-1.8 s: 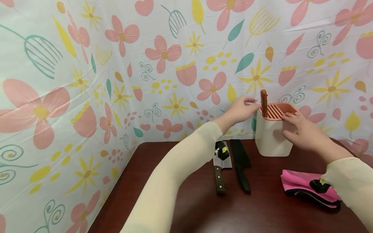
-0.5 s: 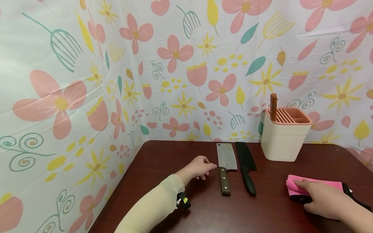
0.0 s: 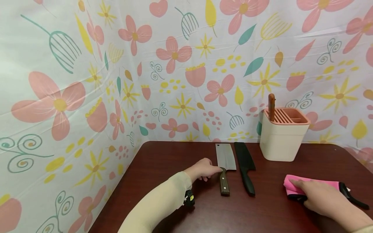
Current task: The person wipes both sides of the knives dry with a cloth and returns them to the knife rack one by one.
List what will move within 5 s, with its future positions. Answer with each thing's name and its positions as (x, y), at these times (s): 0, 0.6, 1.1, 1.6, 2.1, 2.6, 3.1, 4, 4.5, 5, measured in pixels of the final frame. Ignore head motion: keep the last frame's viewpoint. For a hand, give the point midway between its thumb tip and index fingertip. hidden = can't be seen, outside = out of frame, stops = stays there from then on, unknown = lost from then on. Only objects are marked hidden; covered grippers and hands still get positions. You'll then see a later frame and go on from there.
steel cleaver with wooden handle: (224, 163) (225, 163) (224, 163) (221, 162) (221, 159) (223, 160) (222, 154) (225, 144) (223, 147) (218, 145)
pink cloth with black trim: (307, 186) (306, 185) (307, 185) (308, 185) (307, 185) (301, 185) (296, 172) (255, 108) (221, 109) (211, 118)
left hand: (223, 172) (230, 176) (227, 173) (226, 170) (224, 164) (227, 166) (226, 162) (230, 155) (228, 157) (223, 154)
right hand: (307, 194) (304, 188) (303, 188) (303, 187) (304, 185) (306, 183) (306, 173) (262, 106) (232, 111) (218, 116)

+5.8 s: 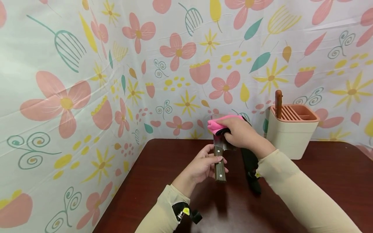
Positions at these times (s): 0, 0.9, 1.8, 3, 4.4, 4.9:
steel cleaver with wooden handle: (219, 144) (222, 133) (224, 135) (223, 140) (225, 146) (225, 147)
pink cloth with black trim: (221, 126) (223, 142) (225, 149) (229, 152) (226, 112) (220, 117)
right hand: (225, 126) (228, 145) (233, 150) (236, 154) (236, 111) (228, 117)

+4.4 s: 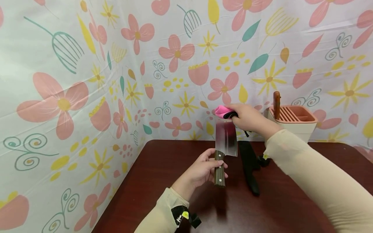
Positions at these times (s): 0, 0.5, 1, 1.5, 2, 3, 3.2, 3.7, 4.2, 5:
steel cleaver with wooden handle: (224, 147) (224, 148) (223, 148) (218, 146) (219, 146) (222, 137) (221, 137) (222, 146) (223, 147) (222, 149)
pink cloth with black trim: (225, 113) (219, 118) (218, 123) (214, 131) (215, 141) (220, 149) (223, 149) (232, 118) (217, 114) (214, 124)
right hand: (234, 112) (226, 118) (225, 122) (222, 130) (223, 140) (228, 149) (231, 150) (238, 115) (226, 114) (221, 123)

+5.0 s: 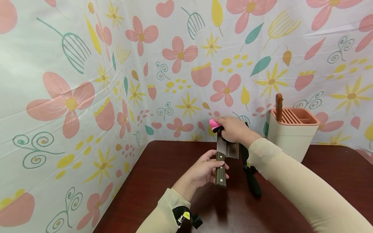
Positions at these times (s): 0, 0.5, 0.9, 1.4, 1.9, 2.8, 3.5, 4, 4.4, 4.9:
steel cleaver with wooden handle: (224, 150) (224, 150) (221, 148) (220, 152) (222, 134) (225, 139) (226, 138) (227, 142) (229, 144) (227, 147)
pink cloth with black trim: (216, 125) (215, 130) (215, 135) (216, 142) (219, 147) (228, 152) (235, 151) (224, 157) (226, 159) (225, 162)
right hand: (224, 124) (223, 129) (223, 134) (224, 141) (227, 145) (234, 151) (241, 150) (231, 158) (232, 161) (231, 163)

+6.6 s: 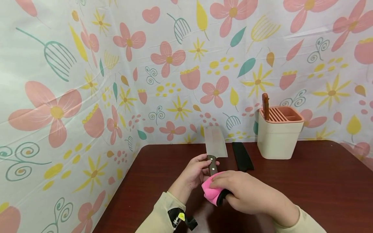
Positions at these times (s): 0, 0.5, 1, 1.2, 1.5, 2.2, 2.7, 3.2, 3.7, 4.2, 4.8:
steel cleaver with wooden handle: (215, 151) (215, 150) (219, 143) (218, 145) (218, 145) (215, 146) (213, 148) (212, 147) (210, 147) stops
pink cloth with black trim: (214, 190) (222, 184) (218, 157) (217, 158) (216, 160) (214, 163) (214, 169) (213, 174) (213, 179) (215, 189) (220, 189)
left hand: (220, 159) (220, 157) (223, 160) (221, 163) (223, 160) (220, 156) (218, 156) (217, 154) (215, 153) (208, 149) (208, 149)
right hand: (226, 190) (230, 182) (225, 155) (221, 159) (221, 161) (220, 163) (220, 168) (221, 173) (221, 177) (223, 187) (226, 188)

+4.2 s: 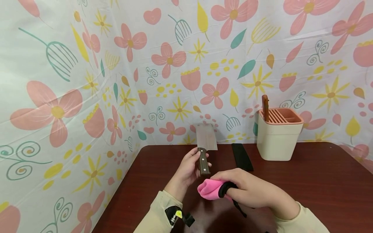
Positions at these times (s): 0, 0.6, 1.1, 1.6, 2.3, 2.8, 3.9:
steel cleaver with wooden handle: (206, 145) (208, 146) (210, 148) (203, 146) (196, 145) (194, 143) (203, 145)
pink cloth with black trim: (215, 190) (219, 190) (221, 188) (221, 187) (222, 186) (229, 173) (213, 112)
left hand: (208, 149) (208, 150) (211, 157) (212, 160) (207, 155) (207, 154) (217, 155)
right hand: (223, 188) (225, 188) (229, 187) (229, 187) (230, 186) (236, 172) (218, 110)

